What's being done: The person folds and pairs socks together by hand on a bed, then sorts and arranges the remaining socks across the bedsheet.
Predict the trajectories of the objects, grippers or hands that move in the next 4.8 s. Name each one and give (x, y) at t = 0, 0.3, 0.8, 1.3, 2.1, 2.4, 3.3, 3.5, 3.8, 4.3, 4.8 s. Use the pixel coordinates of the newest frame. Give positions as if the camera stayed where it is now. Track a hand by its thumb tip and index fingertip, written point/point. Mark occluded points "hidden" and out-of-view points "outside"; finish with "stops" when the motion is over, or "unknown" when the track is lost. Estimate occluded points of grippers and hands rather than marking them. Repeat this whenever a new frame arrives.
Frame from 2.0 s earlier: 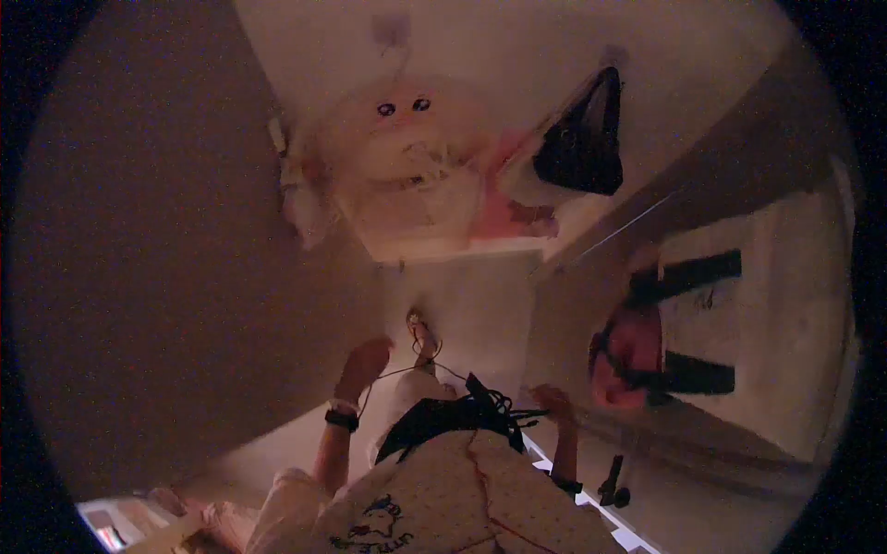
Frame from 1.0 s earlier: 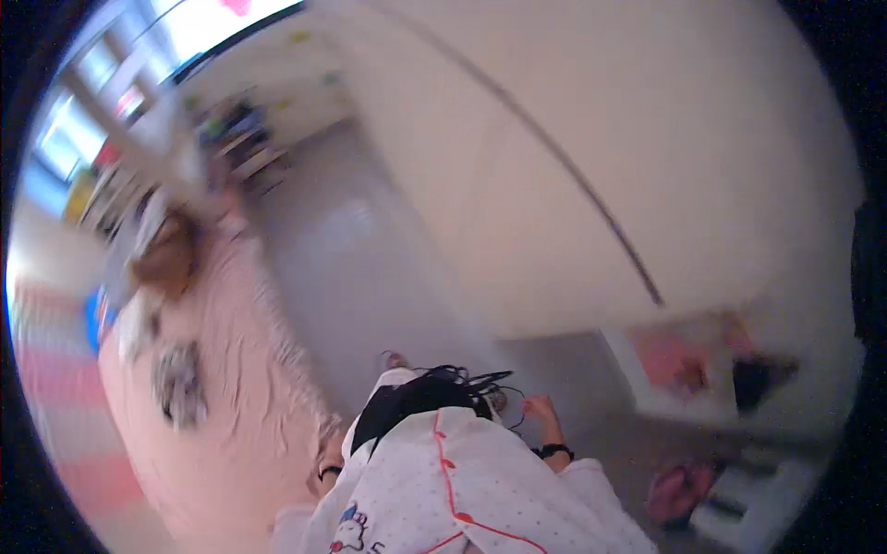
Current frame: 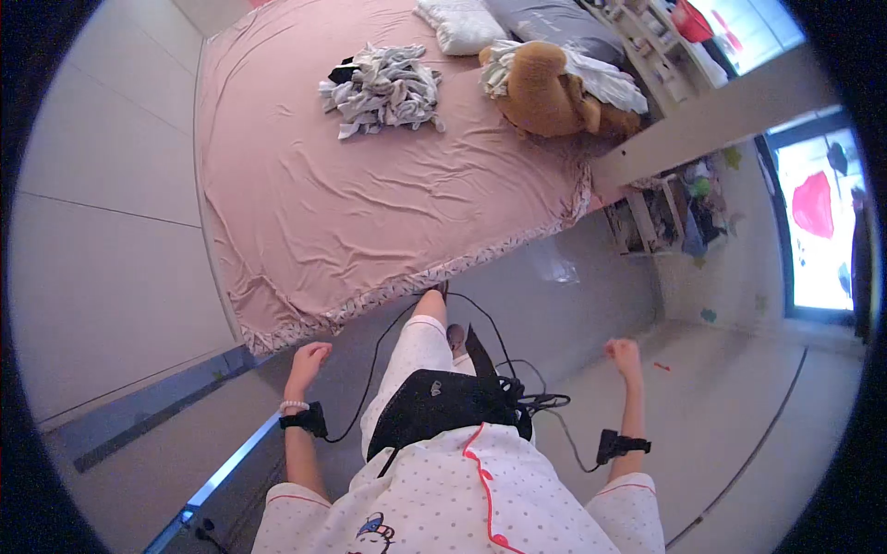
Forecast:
gray fuzzy sock with pink cuff: hidden hidden hidden hidden hidden hidden hidden hidden (346, 83) (273, 164) (287, 222)
left hand: (323, 346)/(328, 345) (344, 223)/(339, 208) (375, 181)/(350, 159) (370, 170)/(358, 161) (359, 165)/(372, 154) (356, 166)/(368, 158) unknown
right hand: (611, 340)/(605, 344) (561, 204)/(561, 210) (426, 142)/(426, 127) (423, 163)/(416, 133) (420, 147)/(421, 136) (376, 176)/(385, 175) unknown

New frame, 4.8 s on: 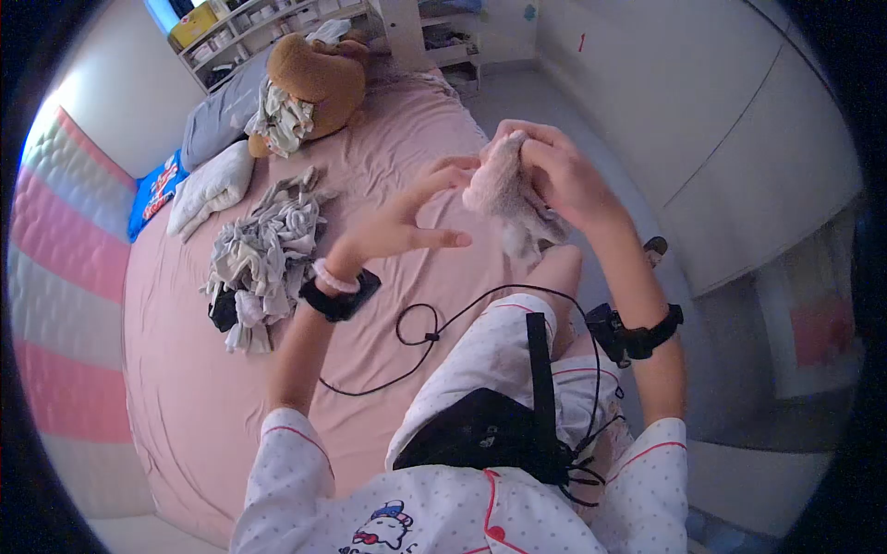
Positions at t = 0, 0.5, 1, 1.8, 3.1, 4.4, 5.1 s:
gray fuzzy sock with pink cuff: (513, 201) (451, 208) (426, 237) (435, 277) (452, 239) (445, 266) (430, 265)
left hand: (469, 240)/(475, 177) (476, 224)/(467, 198) (401, 232)/(398, 214) (398, 234)/(399, 223) (426, 278)/(426, 267) (374, 284)/(379, 289) (430, 252)/(437, 254)
right hand: (511, 154)/(492, 152) (478, 202)/(482, 187) (477, 256)/(478, 246) (454, 301)/(459, 291) (459, 240)/(457, 243) (451, 240)/(458, 240) (445, 255)/(451, 253)

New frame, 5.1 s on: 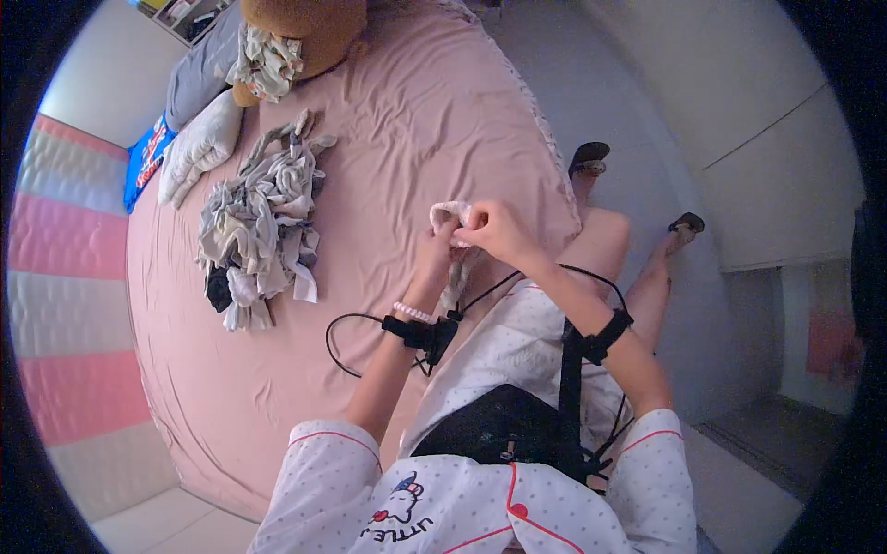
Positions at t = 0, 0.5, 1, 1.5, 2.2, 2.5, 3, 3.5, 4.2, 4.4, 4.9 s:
gray fuzzy sock with pink cuff: (452, 233) (486, 225) (499, 222) (462, 211) (484, 222) (489, 223) (484, 234) (463, 232) (429, 201) (433, 232) (444, 224)
left hand: (452, 215)/(461, 217) (466, 218)/(479, 205) (470, 220)/(470, 215) (460, 207)/(455, 196) (465, 207)/(472, 197) (476, 216)/(483, 205) (475, 240)/(496, 206) (444, 226)/(466, 204) (319, 221)/(330, 215) (355, 246)/(353, 233) (383, 231)/(384, 226)
right hand: (471, 222)/(478, 219) (526, 196)/(509, 200) (505, 218)/(507, 207) (485, 244)/(481, 231) (493, 233)/(493, 220) (512, 222)/(518, 210) (493, 207)/(473, 212) (517, 210)/(517, 206) (531, 181)/(523, 177) (503, 217)/(500, 212) (523, 194)/(516, 187)

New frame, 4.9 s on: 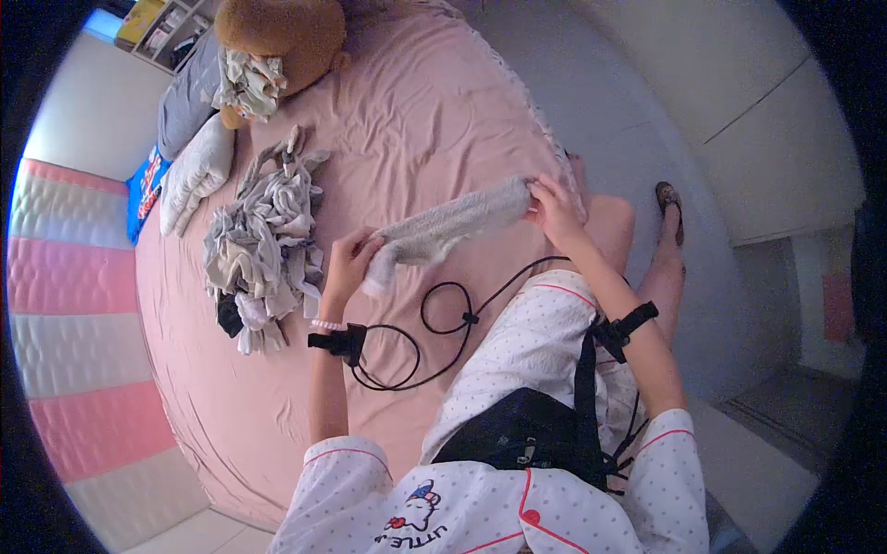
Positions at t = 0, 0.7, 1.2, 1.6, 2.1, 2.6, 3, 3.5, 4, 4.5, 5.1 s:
gray fuzzy sock with pink cuff: (446, 226) (447, 216) (411, 225) (386, 217) (499, 302) stops
gray fuzzy sock with pink cuff: hidden hidden hidden hidden (261, 160) (243, 167) (411, 243) (559, 269) (605, 259) (586, 250) (561, 255)
left hand: (386, 240)/(386, 234) (471, 281)/(473, 237) (420, 250)/(432, 215) (407, 224)/(425, 196) (246, 178)/(245, 174) (237, 162)/(224, 150) (388, 236)/(367, 191) (559, 350)/(566, 244) (559, 253)/(566, 222) (548, 219)/(577, 223) (549, 247)/(550, 228)
right hand: (524, 187)/(516, 181) (512, 185)/(519, 188) (523, 188)/(519, 184) (523, 183)/(521, 184) (540, 185)/(541, 188) (517, 180)/(517, 180) (478, 268)/(459, 245) (591, 256)/(582, 244) (638, 271)/(629, 245) (628, 236)/(621, 231) (556, 269)/(566, 243)

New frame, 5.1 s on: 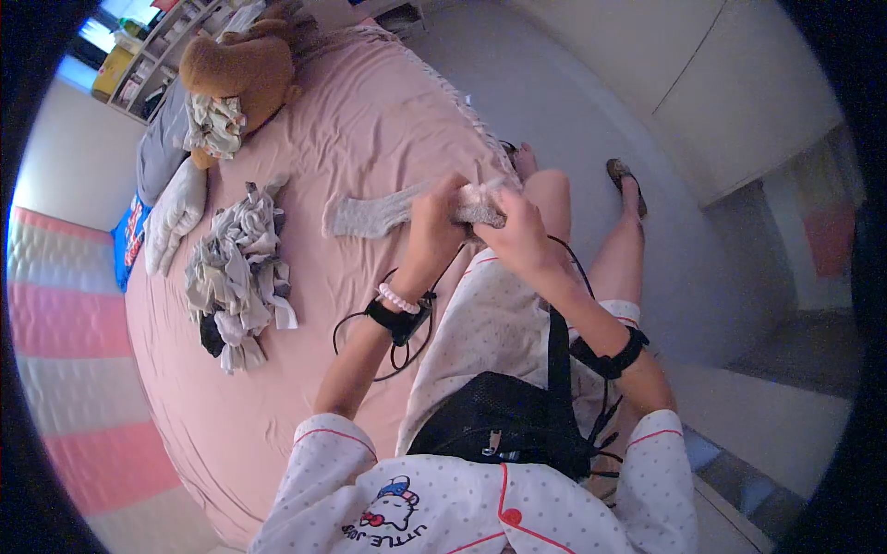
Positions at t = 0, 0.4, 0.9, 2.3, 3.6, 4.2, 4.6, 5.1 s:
gray fuzzy sock with pink cuff: (478, 211) (444, 216) (416, 223) (447, 206) (445, 257) (475, 296) (447, 252) (427, 205)
left hand: (468, 209)/(464, 189) (437, 208)/(428, 197) (412, 209)/(394, 204) (439, 228)/(448, 175) (443, 263)/(451, 218) (455, 297)/(490, 253) (397, 279)/(437, 234) (308, 205)/(329, 198)
right hand: (473, 222)/(479, 198) (442, 251)/(453, 231) (433, 266)/(431, 233) (490, 182)/(478, 173) (511, 240)/(515, 240) (500, 246)/(509, 244) (528, 237)/(516, 233) (560, 176)/(547, 166)

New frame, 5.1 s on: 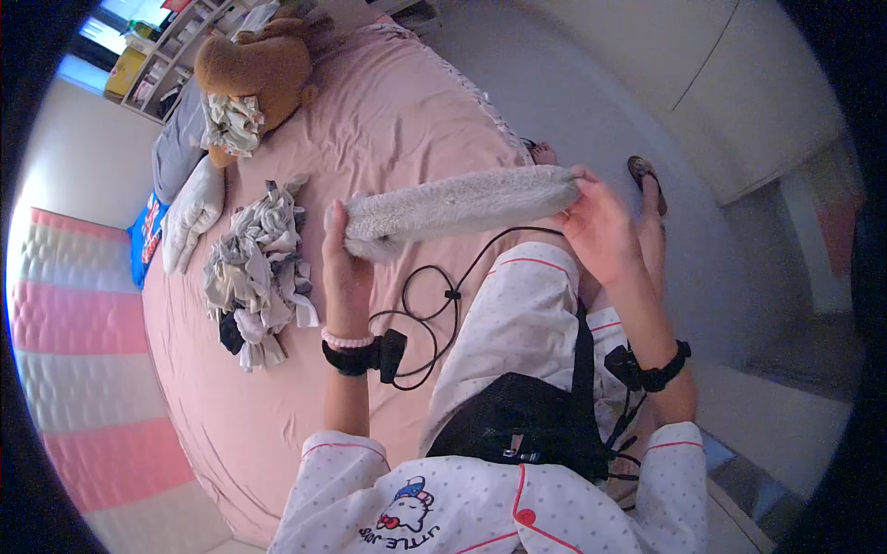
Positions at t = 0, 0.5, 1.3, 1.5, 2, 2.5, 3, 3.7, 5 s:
gray fuzzy sock with pink cuff: (455, 205) (414, 246) (427, 251) (440, 240) (434, 235) (429, 239) (430, 242) (417, 252) (416, 208)
left hand: (332, 204)/(353, 197) (322, 219)/(334, 215) (377, 270)/(370, 258) (392, 263)/(386, 251) (424, 240)/(433, 233) (424, 242)/(426, 230) (434, 237)/(418, 210) (426, 259)/(395, 213) (356, 191)/(359, 168)
right hand: (588, 178)/(575, 167) (532, 221)/(527, 208) (470, 235)/(471, 227) (477, 201)/(478, 195) (467, 194)/(456, 203) (450, 233)/(458, 227) (460, 217)/(453, 222) (462, 239)/(454, 245) (465, 180)/(477, 184)

